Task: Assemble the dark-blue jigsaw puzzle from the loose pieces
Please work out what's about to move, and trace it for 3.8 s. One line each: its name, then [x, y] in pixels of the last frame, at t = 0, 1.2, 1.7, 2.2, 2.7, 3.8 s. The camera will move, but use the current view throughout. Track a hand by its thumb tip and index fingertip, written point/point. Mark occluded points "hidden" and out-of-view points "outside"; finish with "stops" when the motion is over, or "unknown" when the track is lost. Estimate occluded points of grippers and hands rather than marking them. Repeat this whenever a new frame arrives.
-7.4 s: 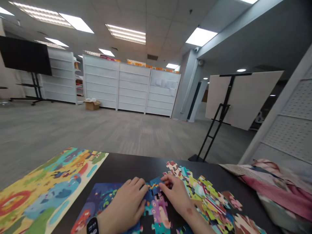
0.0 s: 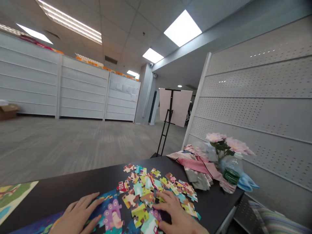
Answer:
purple puzzle piece: [156, 214] hidden [119, 205] [118, 211] stops
dark-blue corner puzzle piece: [131, 229] [131, 229] [131, 229] [131, 229] [131, 229] [126, 191]
left hand: [98, 215]/[105, 200] outside/[111, 209] [91, 228]/[103, 214] [96, 217]/[105, 213] [92, 222]/[100, 212] [93, 224]/[103, 213]

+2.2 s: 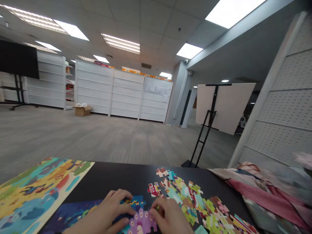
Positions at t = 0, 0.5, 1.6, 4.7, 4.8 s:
dark-blue corner puzzle piece: outside outside [160, 201] [151, 201] [151, 201]
left hand: [130, 220]/[138, 219] [126, 221]/[134, 214] [127, 224]/[136, 216] [148, 219]/[155, 208] [147, 218]/[154, 209]
right hand: [154, 208]/[152, 212] [172, 211]/[164, 216] [162, 216]/[155, 200] [175, 184]/[173, 178] [175, 184]/[173, 178]

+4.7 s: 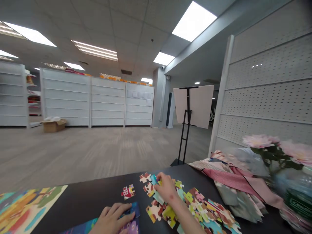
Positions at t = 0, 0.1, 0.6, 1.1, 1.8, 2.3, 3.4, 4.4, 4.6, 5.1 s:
turquoise puzzle piece: [154, 179] [153, 179] [150, 180] [151, 181] [151, 181] [150, 179] outside outside outside outside
left hand: [129, 229]/[137, 215] [128, 229]/[136, 216] outside/[134, 220] [126, 222]/[132, 211] [126, 219]/[136, 206] [125, 220]/[132, 213] [123, 216]/[127, 212] stops
right hand: [158, 185]/[157, 180] [158, 185]/[156, 180] [153, 184]/[151, 179] [153, 184]/[152, 184] [154, 185]/[152, 183] [154, 186]/[150, 180] outside outside outside outside

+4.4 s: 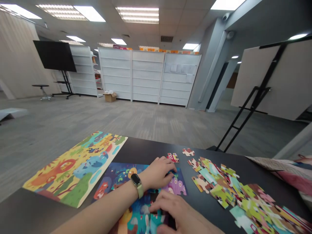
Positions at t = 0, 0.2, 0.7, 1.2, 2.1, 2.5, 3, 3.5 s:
turquoise puzzle piece: [157, 222] [160, 220] [156, 220] [169, 191] [181, 199] hidden hidden hidden
right hand: outside/[148, 216] [164, 216]/[152, 209] [162, 223]/[162, 212] [172, 183]/[173, 185] [176, 190]/[173, 188] [184, 222]/[181, 216] [187, 229]/[184, 221] unknown

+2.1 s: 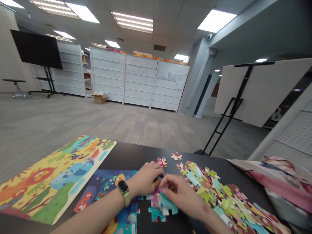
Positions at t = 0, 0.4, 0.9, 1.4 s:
right hand: [163, 194]/[160, 193] [170, 226]/[167, 220] [173, 233]/[170, 225] unknown

